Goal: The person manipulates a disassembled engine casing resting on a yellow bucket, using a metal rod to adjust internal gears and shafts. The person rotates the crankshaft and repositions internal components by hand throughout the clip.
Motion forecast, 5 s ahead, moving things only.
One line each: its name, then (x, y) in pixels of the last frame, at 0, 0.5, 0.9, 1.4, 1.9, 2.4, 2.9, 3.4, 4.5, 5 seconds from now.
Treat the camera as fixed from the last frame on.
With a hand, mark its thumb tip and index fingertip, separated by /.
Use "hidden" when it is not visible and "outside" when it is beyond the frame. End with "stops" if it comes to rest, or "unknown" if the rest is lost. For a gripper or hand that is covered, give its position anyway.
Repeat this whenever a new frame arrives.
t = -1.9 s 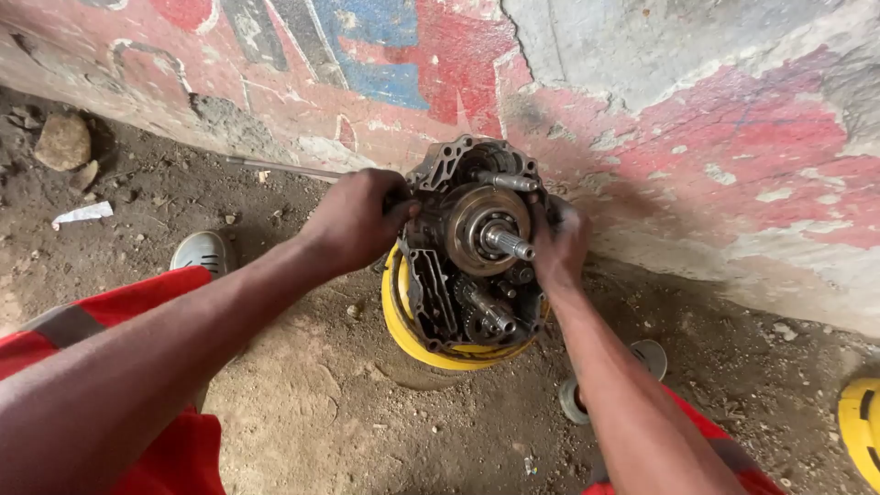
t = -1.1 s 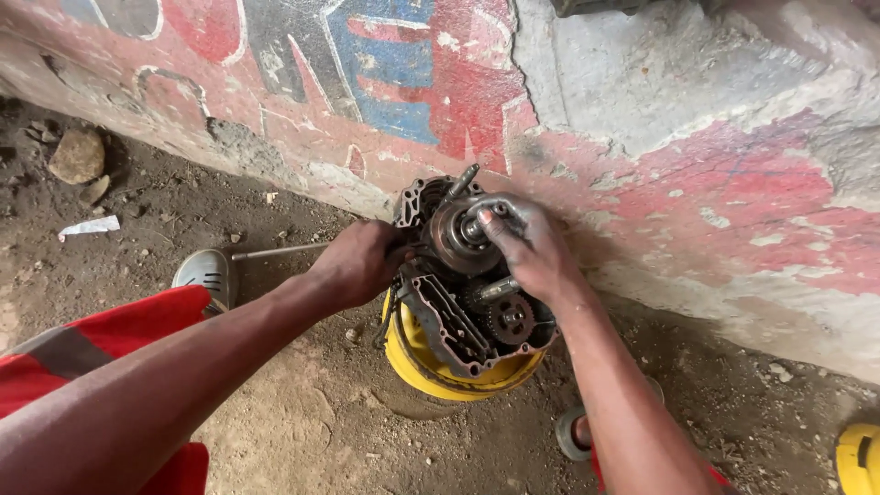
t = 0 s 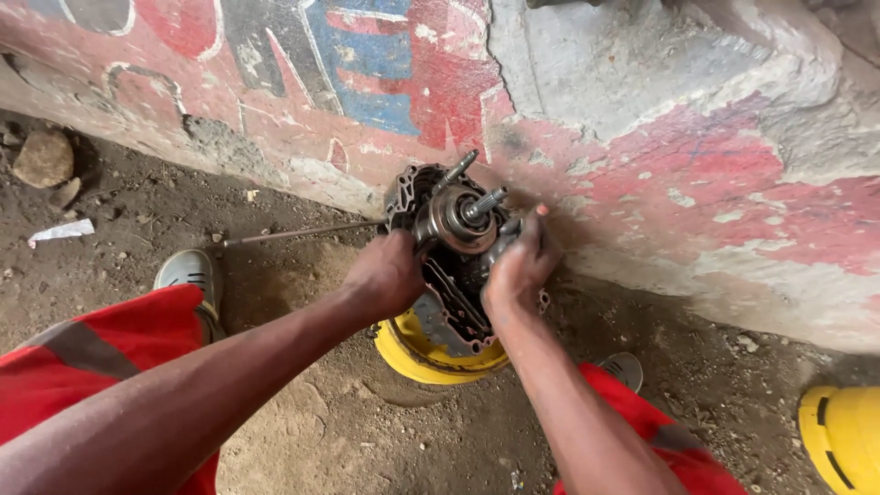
open engine casing with gears and long stud: (459, 261) (461, 256) (457, 276) (462, 285) (458, 291) (462, 285) (461, 280) (453, 289) stops
crankshaft with bearing and connecting rod: (463, 219) (460, 205) (450, 234) (445, 251) (440, 261) (444, 258) (444, 249) (438, 258) (437, 262) (436, 268)
short steel balancer shaft with counterweight: (454, 173) (441, 158) (423, 190) (415, 209) (412, 220) (415, 218) (416, 211) (406, 221) (403, 226) (404, 230)
left hand: (424, 269)/(414, 283) (439, 256)/(426, 274) (447, 303)/(435, 318) (432, 332)/(425, 342) (446, 345)/(433, 349) (429, 355)/(420, 348) (438, 376)/(425, 375) (404, 358)/(396, 352) (382, 237)/(376, 251) (385, 254)/(363, 220)
right hand: (547, 209)/(505, 234) (550, 152)/(511, 188) (536, 183)/(497, 221) (506, 233)/(478, 257) (500, 255)/(474, 275) (514, 258)/(492, 269) (480, 235)/(482, 218) (484, 238)/(485, 210) (489, 232)/(493, 218) (483, 244)/(484, 228)

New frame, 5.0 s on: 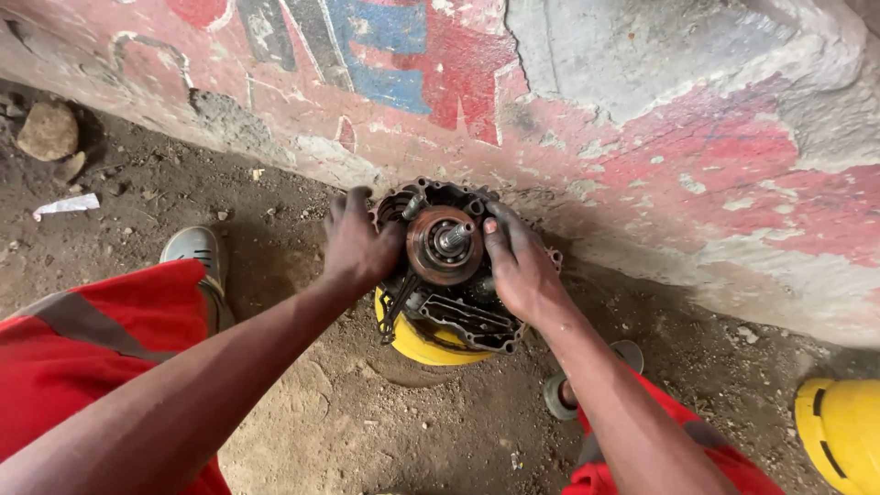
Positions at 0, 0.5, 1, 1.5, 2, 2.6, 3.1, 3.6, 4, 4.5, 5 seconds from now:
short steel balancer shaft with counterweight: (414, 206) (415, 201) (420, 204) (421, 205) (420, 205) (386, 213) stops
left hand: (394, 231)/(372, 196) (392, 241)/(398, 226) (371, 236)/(402, 217) (397, 244)/(411, 216) (395, 236)/(412, 217) (389, 212)/(401, 217) (385, 224)/(389, 204) (383, 214)/(389, 203) (371, 206)/(382, 204) (373, 199)/(382, 196) (374, 207)/(391, 213)
right hand: (494, 219)/(494, 206) (491, 225)/(491, 213) (479, 228)/(482, 214) (476, 232)/(481, 221) (482, 238)/(487, 220) (366, 311)/(349, 320) (388, 317)/(367, 342) (391, 304)/(364, 326) (397, 307)/(372, 333) (382, 300)/(350, 316) (362, 344)/(348, 339)

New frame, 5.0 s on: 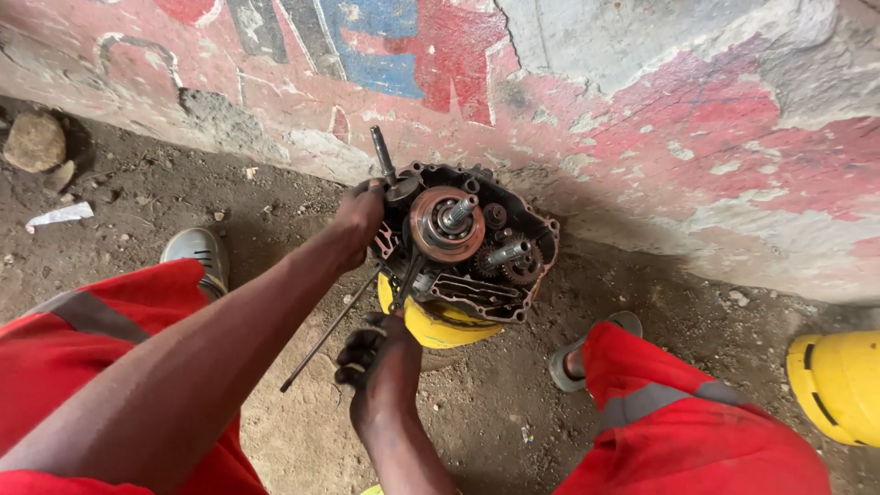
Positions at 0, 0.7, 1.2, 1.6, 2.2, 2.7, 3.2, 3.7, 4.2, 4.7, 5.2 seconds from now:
crankshaft with bearing and connecting rod: (447, 223) (450, 216) (449, 218) (453, 219) (453, 214) (455, 220) (454, 216) (464, 211) (462, 212) (451, 218) (451, 221)
short steel balancer shaft with counterweight: (386, 164) (386, 164) (386, 164) (386, 164) (386, 164) (386, 164) (393, 159) (399, 165) (394, 164) (404, 177) (411, 179)
left hand: (379, 190)/(395, 196) (440, 162)/(438, 182) (483, 169)/(475, 191) (495, 192)/(488, 191) (495, 233)/(489, 194) (386, 102)/(377, 80) (395, 148)/(363, 125) (398, 156)/(388, 153) (384, 146)/(380, 146) (400, 166)/(396, 163) (395, 191)/(399, 189)
right hand: (380, 321)/(366, 317) (437, 248)/(425, 199) (466, 217)/(475, 207) (476, 213)/(480, 200) (473, 226)/(479, 202) (482, 220)/(485, 177) (474, 227)/(487, 226) (463, 238)/(491, 258) (472, 225)/(491, 241) (480, 221)/(483, 186) (476, 219)/(468, 182)

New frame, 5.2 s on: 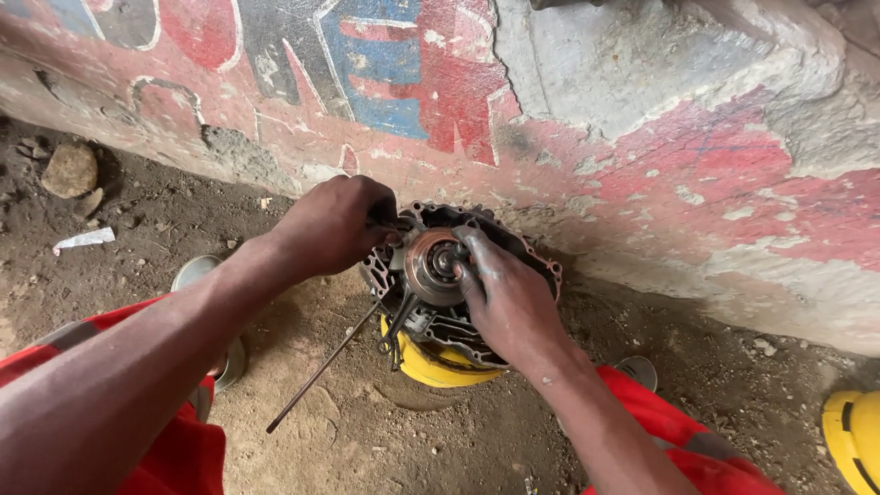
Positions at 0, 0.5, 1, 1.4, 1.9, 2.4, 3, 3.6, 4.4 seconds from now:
left hand: (387, 234)/(391, 231) (425, 216)/(425, 212) (427, 210)/(423, 215) (426, 224)/(418, 227) (415, 234)/(422, 230) (418, 223)/(418, 227) (419, 229)/(422, 228) (410, 241)/(410, 241) (409, 243)/(402, 247)
right hand: (464, 265)/(458, 228) (467, 262)/(458, 230) (464, 264)/(456, 230) (463, 264)/(453, 233) (463, 262)/(454, 231) (464, 265)/(459, 236) (468, 267)/(466, 247) (461, 263)/(454, 242) (461, 267)/(453, 241)

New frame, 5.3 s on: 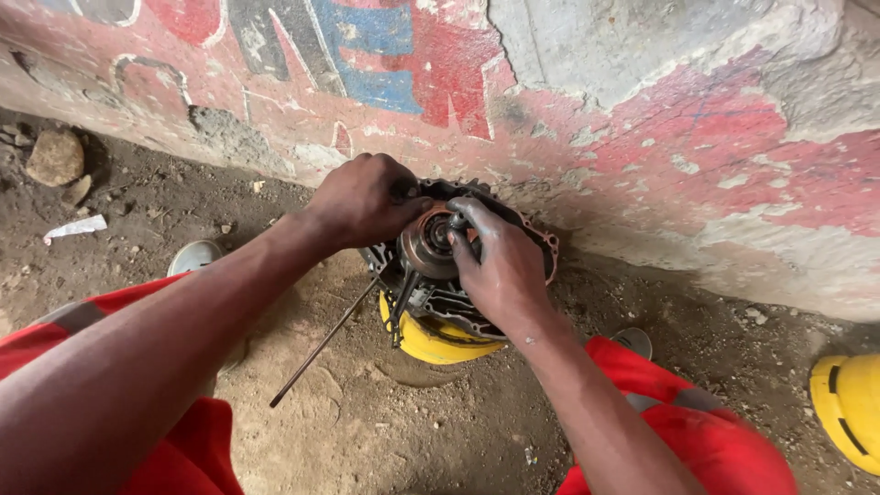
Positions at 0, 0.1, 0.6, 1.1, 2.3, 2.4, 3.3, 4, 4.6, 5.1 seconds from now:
left hand: (426, 205)/(410, 210) (438, 172)/(415, 211) (436, 163)/(437, 157) (427, 173)/(431, 146) (427, 173)/(445, 180) (428, 175)/(448, 183) (433, 177)/(442, 190) stops
right hand: (458, 230)/(454, 200) (458, 232)/(452, 203) (455, 226)/(448, 209) (452, 224)/(443, 205) (389, 324)/(369, 319) (379, 318)/(357, 308) (352, 295)/(395, 233) (362, 309)/(338, 267) (364, 294)/(346, 274) (357, 344)/(350, 320)

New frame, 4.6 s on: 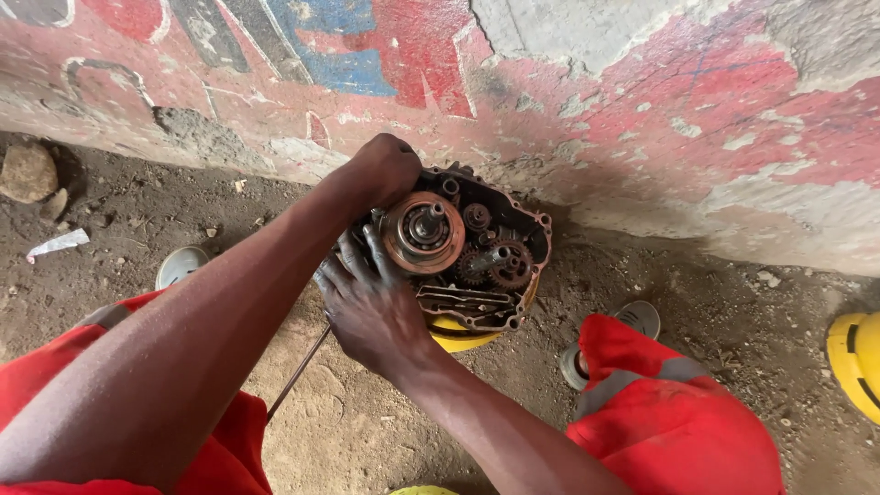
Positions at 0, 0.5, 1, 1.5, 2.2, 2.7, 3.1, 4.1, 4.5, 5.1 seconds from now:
right hand: (349, 295)/(327, 275) (344, 348)/(335, 324) (391, 351)/(361, 324) (353, 313)/(347, 300) (405, 331)/(393, 309) (424, 334)/(400, 300) (429, 324)/(422, 293) (446, 292)/(444, 274) (470, 326)/(477, 198) (461, 319)/(471, 214)

